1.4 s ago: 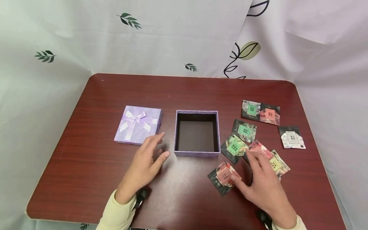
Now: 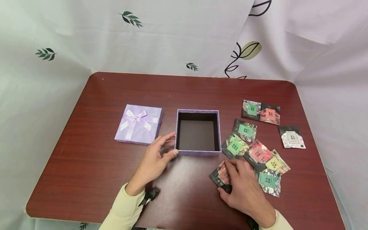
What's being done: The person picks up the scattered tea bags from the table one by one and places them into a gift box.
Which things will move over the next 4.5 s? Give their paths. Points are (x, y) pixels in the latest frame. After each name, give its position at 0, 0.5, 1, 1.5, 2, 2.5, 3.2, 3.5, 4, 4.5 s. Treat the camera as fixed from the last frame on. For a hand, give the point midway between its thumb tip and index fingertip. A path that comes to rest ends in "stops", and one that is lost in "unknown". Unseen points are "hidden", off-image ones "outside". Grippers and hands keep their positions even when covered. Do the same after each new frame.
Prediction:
red tea bag: (222, 175) (227, 168) (229, 158) (226, 163) (225, 164) (226, 164) (229, 164) (236, 156) (231, 139) (200, 130)
right hand: (221, 176) (226, 169) (225, 158) (224, 156) (222, 165) (224, 166) (227, 167) (235, 159) (229, 142) (196, 133)

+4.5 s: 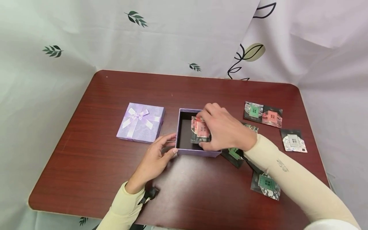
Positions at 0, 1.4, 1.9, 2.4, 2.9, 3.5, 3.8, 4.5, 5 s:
red tea bag: (201, 130) (184, 134) (189, 135) stops
light green tea bag: (231, 146) (231, 146) (231, 146) (231, 146) (232, 154) (232, 153) (233, 151) (236, 142) (213, 131)
right hand: (197, 133) (181, 133) (203, 122) (234, 141) (234, 151) (234, 154) (235, 153) (236, 143) (213, 133)

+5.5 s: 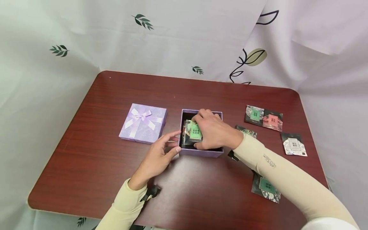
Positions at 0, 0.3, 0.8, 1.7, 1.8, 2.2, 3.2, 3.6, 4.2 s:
dark green tea bag: (247, 132) (247, 132) (247, 132) (247, 132) (247, 132) (247, 132) (245, 139) stops
right hand: (191, 135) (188, 138) (189, 140) (211, 124) (224, 125) (241, 133) (241, 139) stops

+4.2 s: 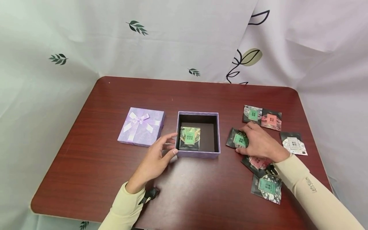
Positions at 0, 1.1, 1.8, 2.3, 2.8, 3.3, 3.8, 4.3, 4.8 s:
dark green tea bag: (237, 139) (217, 129) (191, 131) (185, 134) (185, 135) (191, 135) stops
right hand: (238, 141) (216, 129) (189, 131) (186, 136) (186, 138) (189, 131) (238, 133) (253, 155) (256, 161)

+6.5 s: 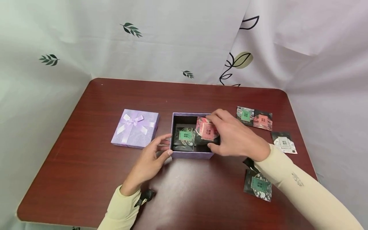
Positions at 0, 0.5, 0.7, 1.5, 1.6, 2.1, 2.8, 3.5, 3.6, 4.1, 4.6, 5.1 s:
pink tea bag: (206, 131) (185, 132) (182, 133) (179, 137) (180, 137) (184, 137) stops
right hand: (206, 132) (184, 133) (181, 134) (179, 140) (178, 139) (186, 132) (227, 115) (240, 115) (241, 115) (243, 116) (244, 113) (237, 112)

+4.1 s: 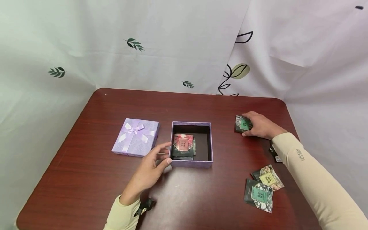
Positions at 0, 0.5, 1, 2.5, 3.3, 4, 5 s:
green and white patterned tea bag: (243, 124) (244, 121) (237, 119) (181, 141) (180, 144) (183, 145) (183, 145)
right hand: (242, 124) (242, 121) (235, 120) (178, 143) (176, 147) (190, 138) (250, 125)

